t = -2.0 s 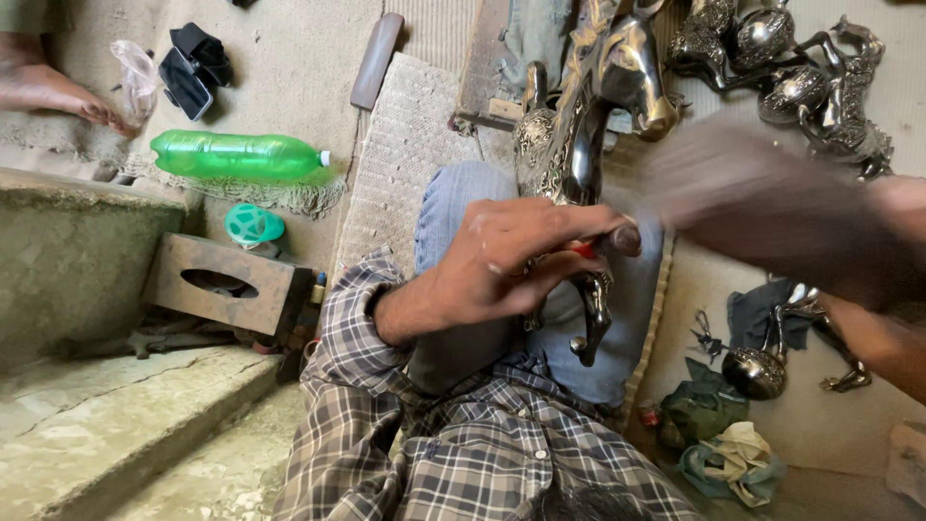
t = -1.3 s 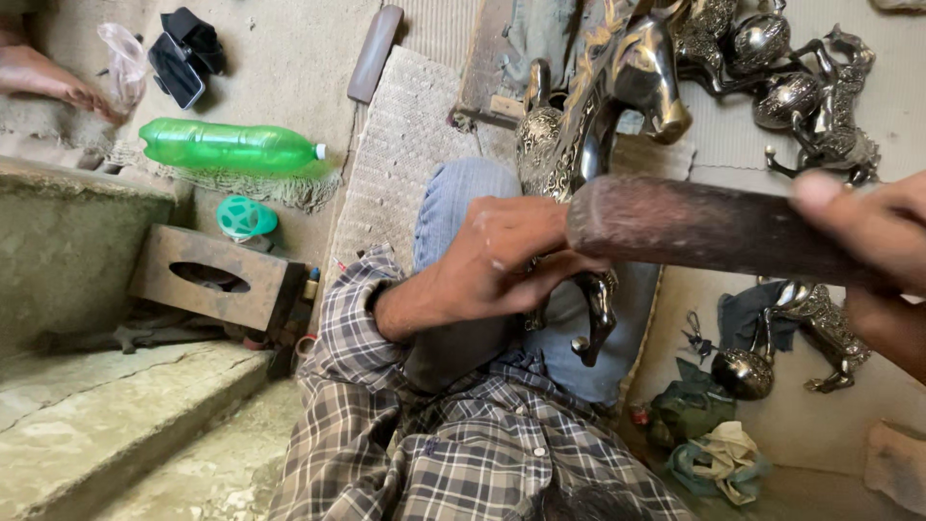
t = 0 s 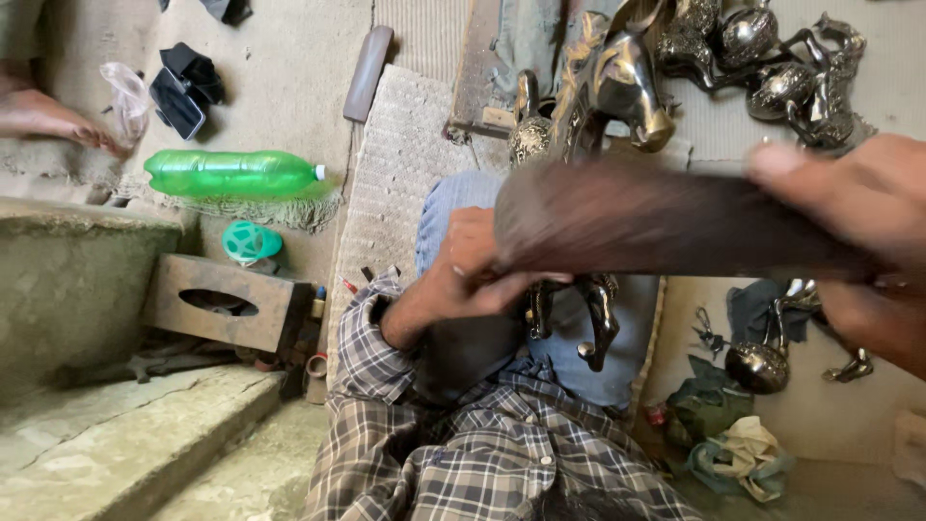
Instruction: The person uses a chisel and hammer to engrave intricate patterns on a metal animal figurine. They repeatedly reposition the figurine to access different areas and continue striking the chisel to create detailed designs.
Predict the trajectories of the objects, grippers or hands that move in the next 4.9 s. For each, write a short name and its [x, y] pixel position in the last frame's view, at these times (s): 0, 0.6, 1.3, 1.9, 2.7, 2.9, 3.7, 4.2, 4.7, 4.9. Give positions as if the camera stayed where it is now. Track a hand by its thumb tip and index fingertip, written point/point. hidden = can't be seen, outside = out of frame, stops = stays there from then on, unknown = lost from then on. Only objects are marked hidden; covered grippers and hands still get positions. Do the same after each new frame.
metal chisel with red grip: hidden hidden [543, 232] [559, 212] [567, 216] [564, 221] [558, 241] [559, 246] [559, 250] [568, 253]
dark wooden mallet stick: [680, 224] [627, 255] [667, 219] [670, 202] [674, 181] [670, 184] [674, 207] [671, 228] [716, 200] [721, 211]
left hand: [547, 276]/[548, 250] [522, 268]/[525, 231] [534, 251]/[544, 192] [551, 238]/[574, 167] [553, 241]/[576, 180] [555, 241]/[569, 182] [558, 247]/[581, 194] [557, 252]/[577, 214] [551, 260]/[566, 229] [553, 267]/[569, 231]
right hand: [820, 246]/[736, 180] [768, 246]/[649, 203] [717, 271]/[728, 194] [687, 259]/[714, 199] [723, 270]/[704, 199] [727, 272]/[725, 182] [750, 263]/[735, 176] [770, 260]/[752, 187] [795, 250]/[761, 196] [804, 248]/[775, 193]

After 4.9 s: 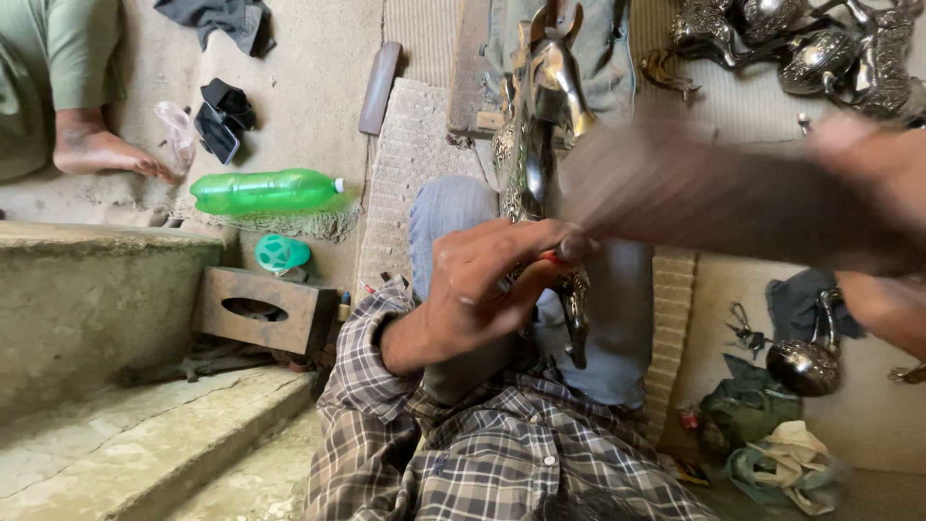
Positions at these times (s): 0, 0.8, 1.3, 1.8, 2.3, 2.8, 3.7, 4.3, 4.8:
engraved metal horse figurine: [532, 181] [532, 181] [532, 181] [532, 181] [532, 181] [532, 181] [532, 181] [532, 181] [533, 220]
metal chisel with red grip: [561, 252] hidden hidden hidden hidden hidden hidden [422, 104] [490, 139]
dark wooden mallet stick: [738, 200] [715, 243] [682, 244] [691, 214] [675, 252] [645, 234] [611, 261] [663, 236] [642, 236]
left hand: [549, 266]/[557, 231] [550, 269]/[553, 248] [535, 279]/[538, 261] [542, 279]/[543, 259] [547, 283]/[537, 273] [547, 286]/[540, 271] [533, 283]/[535, 259] [493, 144]/[468, 62] [551, 149]/[556, 66]
right hand: [837, 236]/[793, 177] [851, 257]/[782, 187] [828, 242]/[753, 186] [808, 243]/[738, 163] [807, 253]/[720, 171] [806, 240]/[693, 173] [796, 232]/[640, 197] [642, 233]/[670, 222] [600, 340]/[606, 307]

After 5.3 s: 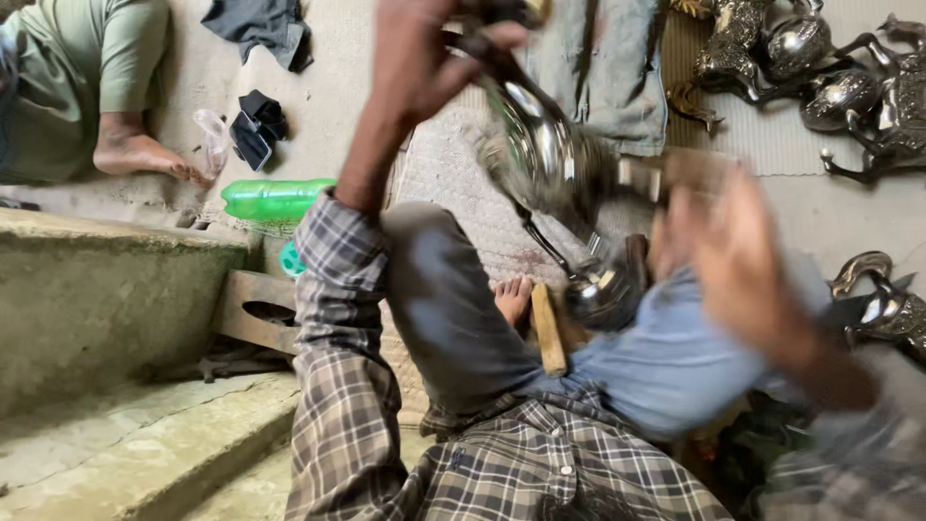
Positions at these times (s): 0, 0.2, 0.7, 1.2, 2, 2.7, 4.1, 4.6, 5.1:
engraved metal horse figurine: [557, 162] [523, 169] [602, 200] [571, 197] [554, 176] stops
metal chisel with red grip: [466, 43] [364, 87] hidden hidden [530, 255] [516, 213] [586, 228] [606, 217] [601, 222]
dark wooden mallet stick: [637, 258] hidden hidden hidden hidden [786, 237] [727, 191] [765, 178] [769, 162]
left hand: [523, 49]/outside [405, 88]/[384, 60] [544, 390]/[531, 374] [548, 370]/[548, 356] [521, 264]/[527, 239] [535, 240]/[525, 185] [592, 247]/[602, 192] [601, 253]/[608, 188] [594, 248]/[606, 190]
right hand: [667, 204]/[666, 174] [604, 169]/[595, 138] [537, 76]/[559, 55] [487, 108]/[512, 98] [627, 279]/[643, 270] [715, 283]/[751, 240] [763, 246]/[807, 184] [773, 225]/[814, 153] [786, 209]/[829, 125]

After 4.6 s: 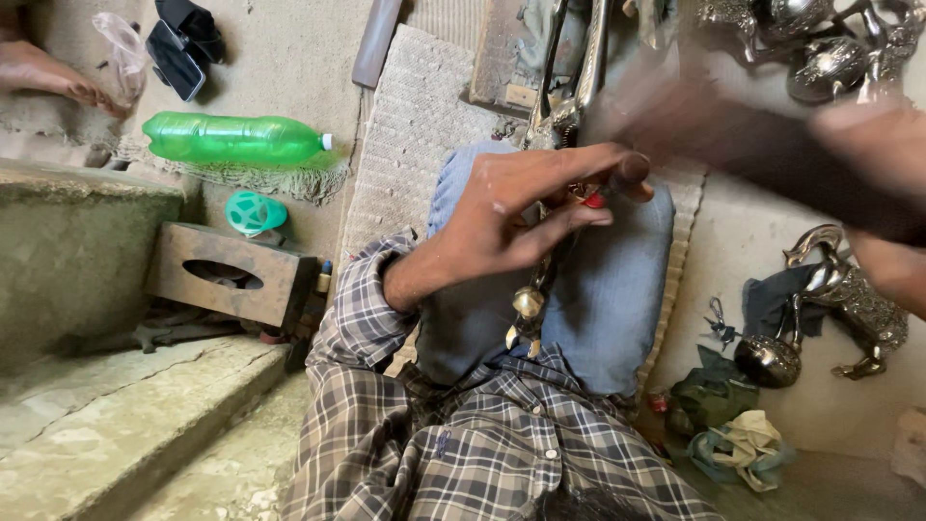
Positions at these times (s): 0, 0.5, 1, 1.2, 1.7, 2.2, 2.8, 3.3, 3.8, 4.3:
metal chisel with red grip: [608, 187] [603, 191] [595, 198] [587, 199] [473, 169] [479, 192] [471, 186] [465, 182] [473, 188] [477, 189]
dark wooden mallet stick: [767, 152] [775, 135] [821, 75] [777, 92] [767, 232] [673, 186] [574, 183] [592, 130] [581, 154] [600, 142]
left hand: [597, 224]/[616, 155] [590, 218]/[616, 158] [593, 224]/[618, 181] [579, 223]/[600, 194] [497, 201]/[494, 150] [486, 205]/[494, 152] [466, 206]/[466, 186] [479, 197]/[470, 169] [484, 200]/[484, 158] [488, 205]/[490, 177]
right hand: [765, 201]/[821, 129] [781, 185]/[845, 101] [778, 171]/[845, 74] [776, 165]/[841, 63] [684, 258]/[779, 192] [630, 272]/[690, 202] [685, 231]/[665, 189] [688, 215]/[684, 143] [678, 218]/[668, 145] [669, 225]/[677, 146]

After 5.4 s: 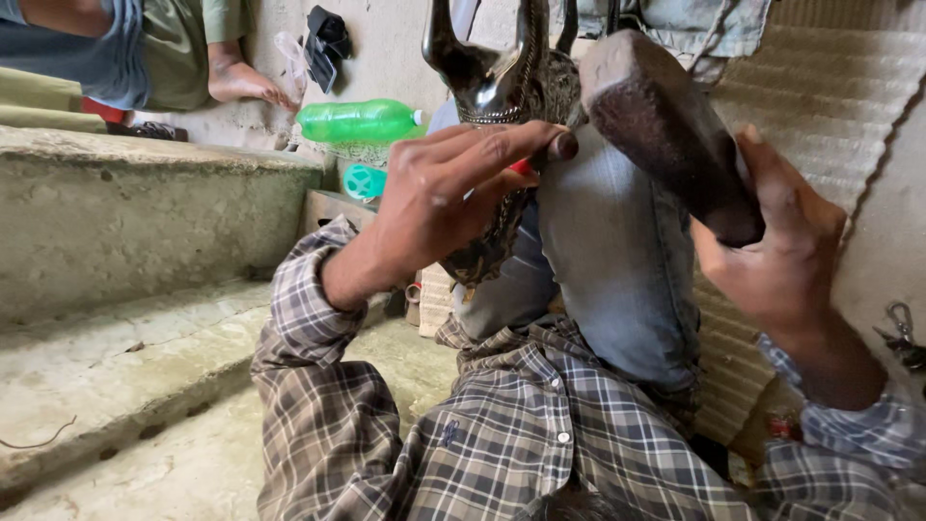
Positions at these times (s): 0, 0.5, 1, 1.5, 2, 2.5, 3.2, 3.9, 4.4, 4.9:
metal chisel with red grip: [535, 159] [557, 159] [576, 153] [573, 153] [557, 166] [536, 171] [523, 103] [540, 96] [550, 83] [529, 53]
dark wooden mallet stick: [673, 137] [735, 138] [816, 116] [681, 150] [711, 159] [742, 163] [828, 77] [872, 92] [911, 96] [774, 1]
left hand: [514, 163]/[546, 131] [525, 166]/[568, 130] [541, 166]/[585, 124] [536, 170]/[580, 128] [523, 177]/[567, 142] [514, 178]/[544, 143] [511, 125]/[522, 76] [532, 122]/[559, 64] [538, 108]/[551, 47] [519, 85]/[515, 33]
right hand: [699, 195]/[754, 132] [698, 221]/[745, 153] [711, 213]/[761, 147] [708, 222]/[757, 153] [699, 227]/[753, 164] [712, 219]/[759, 165] [749, 190]/[838, 128] [815, 142]/[854, 52] [818, 145]/outside [820, 102]/[804, 31]

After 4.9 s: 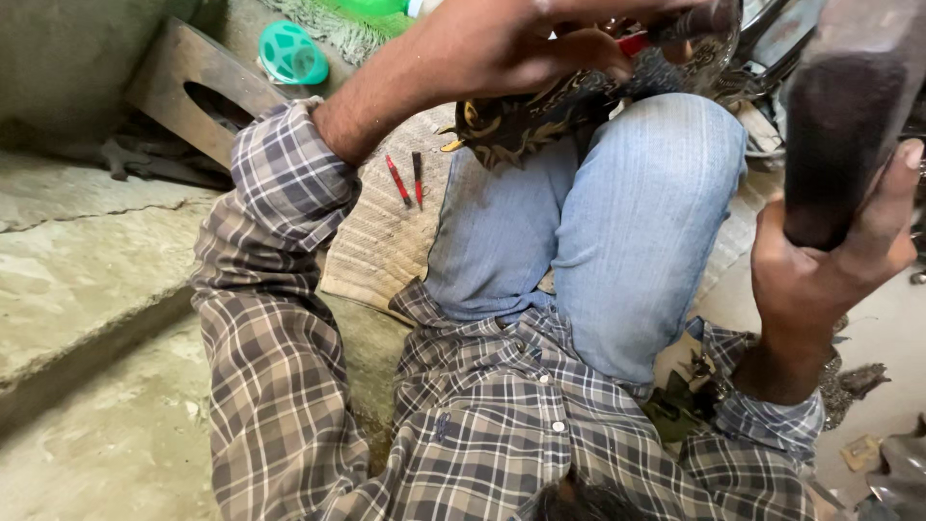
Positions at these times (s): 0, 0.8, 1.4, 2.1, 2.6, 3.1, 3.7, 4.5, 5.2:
metal chisel with red grip: [654, 36] [645, 81] [647, 86] [657, 91] [646, 92] [652, 96] [640, 97] [625, 116] [620, 123]
dark wooden mallet stick: [846, 123] [891, 169] [891, 177] [895, 160] [807, 114] [904, 211] [857, 143] [761, 127] [859, 154]
left hand: [606, 59]/[666, 6] [596, 81]/[677, 47] [598, 81]/[668, 55] [611, 95]/[683, 62] [610, 98]/[677, 60] [610, 106]/[680, 67] [600, 117]/[664, 74] [596, 129]/[657, 90] [587, 132]/[641, 95]
right hand: [798, 208]/[895, 180] [810, 190]/[905, 136] [824, 184]/[872, 155] [829, 201]/[891, 145] [829, 186]/[884, 151] [848, 211]/[868, 191] [810, 195]/[863, 153] [777, 191]/[861, 148] [785, 185]/[852, 131]

